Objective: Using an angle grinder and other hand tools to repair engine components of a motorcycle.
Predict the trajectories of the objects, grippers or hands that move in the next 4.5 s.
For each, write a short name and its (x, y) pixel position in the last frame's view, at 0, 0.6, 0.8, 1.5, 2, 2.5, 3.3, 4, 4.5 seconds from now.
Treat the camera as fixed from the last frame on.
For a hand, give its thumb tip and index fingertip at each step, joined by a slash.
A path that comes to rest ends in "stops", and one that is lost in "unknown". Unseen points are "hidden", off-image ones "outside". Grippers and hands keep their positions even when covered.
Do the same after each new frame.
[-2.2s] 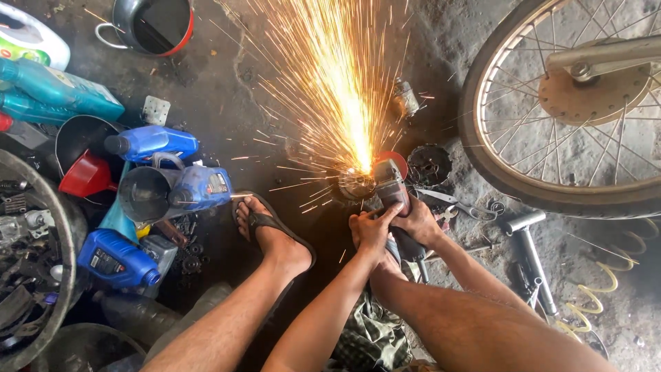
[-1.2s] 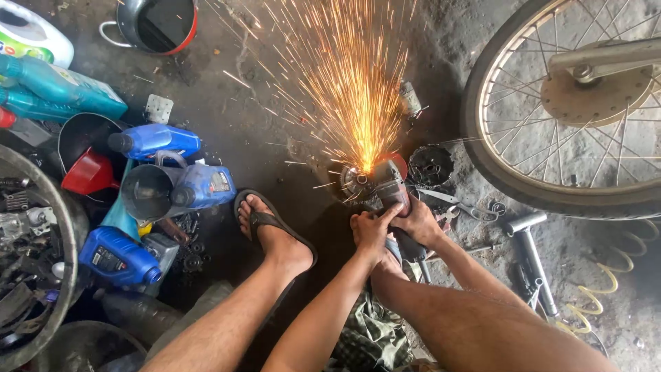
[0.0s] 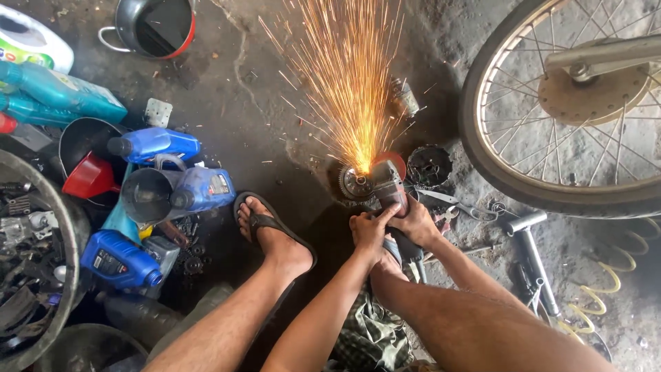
red angle grinder: (391, 194) (391, 195) (392, 196) (441, 188) (445, 192) (427, 196) (400, 198) stops
round metal clutch gear: (356, 182) (356, 182) (356, 182) (365, 178) (370, 172) (367, 172) (358, 184) stops
left hand: (396, 206)/(388, 214) (397, 209)/(393, 211) (396, 209)/(391, 212) (355, 200)/(366, 144) (358, 201)/(376, 143) (367, 174)/(347, 148) (403, 213)/(398, 224) (401, 211)/(397, 213) (400, 211)/(395, 212)
right hand: (386, 218)/(395, 200) (389, 221)/(397, 202) (388, 221)/(396, 204) (423, 215)/(436, 192) (427, 216)/(440, 196) (416, 220)/(425, 198) (395, 226)/(402, 208) stops

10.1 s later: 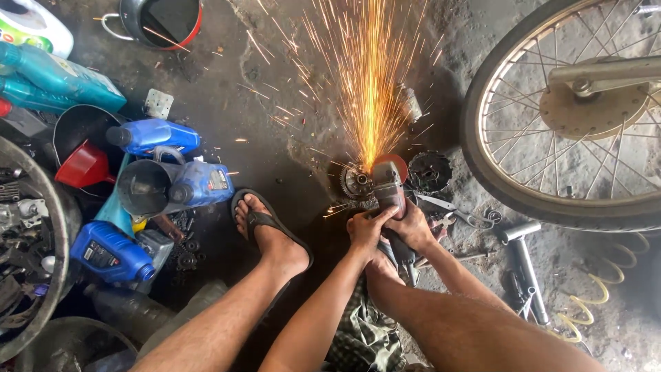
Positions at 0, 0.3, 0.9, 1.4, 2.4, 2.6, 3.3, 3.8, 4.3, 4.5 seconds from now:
red angle grinder: (390, 196) (390, 197) (393, 197) (392, 197) (446, 192) (444, 193) (417, 196) (404, 202) stops
round metal clutch gear: (357, 181) (357, 181) (357, 181) (357, 181) (375, 173) (373, 173) (367, 185) stops
left hand: (394, 210)/(391, 210) (394, 211)/(390, 211) (395, 210)/(390, 212) (393, 209)/(390, 210) (350, 198)/(375, 143) (344, 191)/(381, 149) (375, 197)/(375, 203) (407, 218)/(403, 221) (404, 214)/(399, 217) (405, 216)/(395, 218)
right hand: (385, 220)/(392, 204) (386, 221)/(393, 205) (385, 220)/(394, 205) (384, 220)/(393, 204) (426, 215)/(440, 195) (425, 217)/(437, 198) (409, 224)/(416, 201) (399, 229)/(404, 212) stops

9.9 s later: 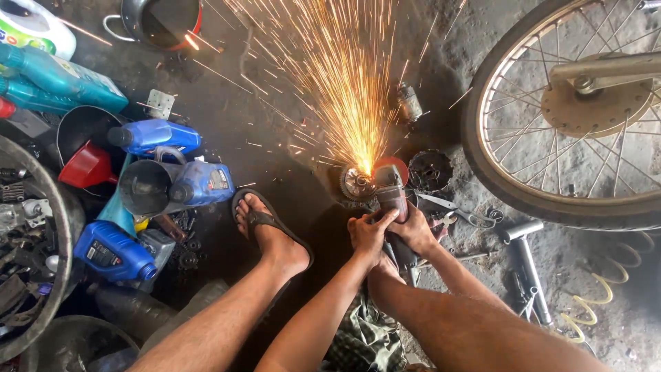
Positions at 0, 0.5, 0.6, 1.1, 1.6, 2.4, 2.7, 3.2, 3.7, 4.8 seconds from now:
red angle grinder: (391, 200) (393, 201) (393, 202) (394, 201) (397, 200) (450, 189) (451, 192) (401, 201) stops
round metal clutch gear: (357, 183) (357, 183) (357, 183) (357, 183) (357, 183) (371, 175) (375, 165) (360, 185) stops
left hand: (394, 213)/(387, 211) (395, 216)/(387, 218) (397, 215)/(389, 216) (396, 214)/(391, 214) (395, 214)/(391, 214) (347, 191)/(393, 158) (382, 183)/(357, 136) (395, 217)/(396, 215) stops
right hand: (386, 224)/(390, 208) (387, 225)/(393, 209) (387, 225)/(393, 209) (387, 224)/(393, 209) (387, 223)/(397, 208) (432, 211)/(445, 195) (433, 211)/(445, 195) (396, 228)/(404, 207) stops

